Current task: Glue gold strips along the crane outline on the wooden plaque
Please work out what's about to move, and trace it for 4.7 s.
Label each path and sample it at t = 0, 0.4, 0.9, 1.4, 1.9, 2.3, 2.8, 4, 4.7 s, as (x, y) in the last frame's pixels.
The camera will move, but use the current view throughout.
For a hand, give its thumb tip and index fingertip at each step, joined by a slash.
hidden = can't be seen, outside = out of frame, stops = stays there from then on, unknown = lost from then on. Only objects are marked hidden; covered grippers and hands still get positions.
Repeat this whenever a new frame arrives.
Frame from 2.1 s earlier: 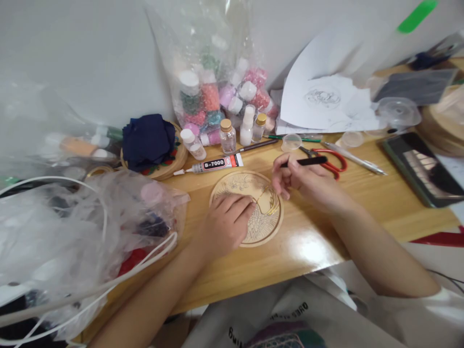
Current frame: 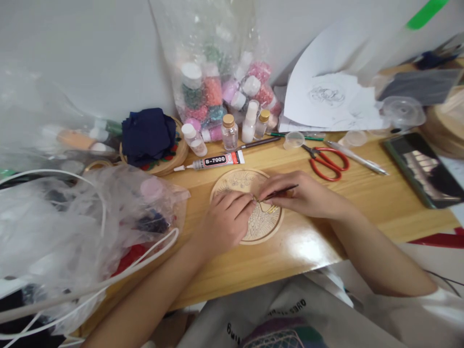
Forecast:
black tweezers: (280, 191) (280, 191) (281, 192) (280, 192) (279, 193) (296, 162) (293, 161) hidden (273, 178)
left hand: (247, 217)/(259, 205) (247, 217)/(258, 205) (247, 217)/(258, 205) (247, 217)/(259, 205) (247, 217)/(257, 204) (247, 220)/(258, 204) (237, 204)/(235, 182) (223, 193)/(225, 177) (213, 198)/(221, 186)
right hand: (265, 203)/(258, 203) (266, 202)/(259, 203) (266, 203)/(259, 203) (266, 203)/(259, 204) (265, 203)/(257, 204) (273, 174)/(270, 171) (280, 163)/(272, 163) (268, 173)/(257, 173) (266, 181)/(256, 177)

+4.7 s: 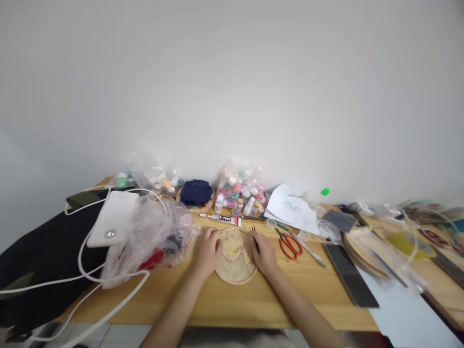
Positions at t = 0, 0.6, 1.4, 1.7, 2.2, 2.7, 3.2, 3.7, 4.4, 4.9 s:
black tweezers: (255, 241) (275, 235) (267, 242) (268, 242) (270, 247) stops
thin gold strip: hidden hidden hidden hidden hidden (255, 232) (253, 223) (243, 220) (238, 219) (239, 218)
left hand: (217, 241)/(224, 235) (219, 238)/(223, 235) (217, 240)/(224, 236) (217, 240)/(224, 237) (218, 239)/(225, 236) (237, 227)/(240, 227) (238, 207)/(247, 217) (236, 208)/(245, 219) (232, 205)/(242, 217) (230, 204)/(241, 217)
right hand: (251, 241)/(246, 237) (264, 234)/(261, 230) (262, 250)/(260, 254) (262, 251)/(259, 254) (262, 251)/(260, 255) (266, 238)/(263, 237) (259, 228)/(256, 230) (248, 223)/(245, 228) stops

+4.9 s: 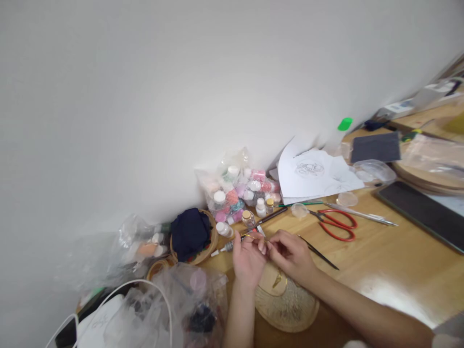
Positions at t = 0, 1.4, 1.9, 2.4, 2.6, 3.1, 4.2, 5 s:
thin gold strip: (258, 239) (254, 239) (254, 239) (256, 237) (257, 236) (260, 235) (266, 234) (266, 232)
left hand: (237, 225)/(259, 238) (245, 228)/(257, 239) (246, 229)/(255, 237) (245, 228)/(251, 237) (246, 229)/(254, 238) (250, 228)/(260, 230) (262, 236)/(259, 245) (262, 238)/(262, 238)

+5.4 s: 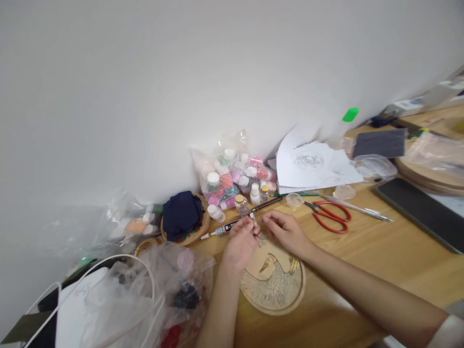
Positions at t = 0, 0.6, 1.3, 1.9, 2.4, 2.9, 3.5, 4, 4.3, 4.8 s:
left hand: (254, 225)/(251, 224) (250, 220)/(249, 220) (245, 213)/(253, 218) stops

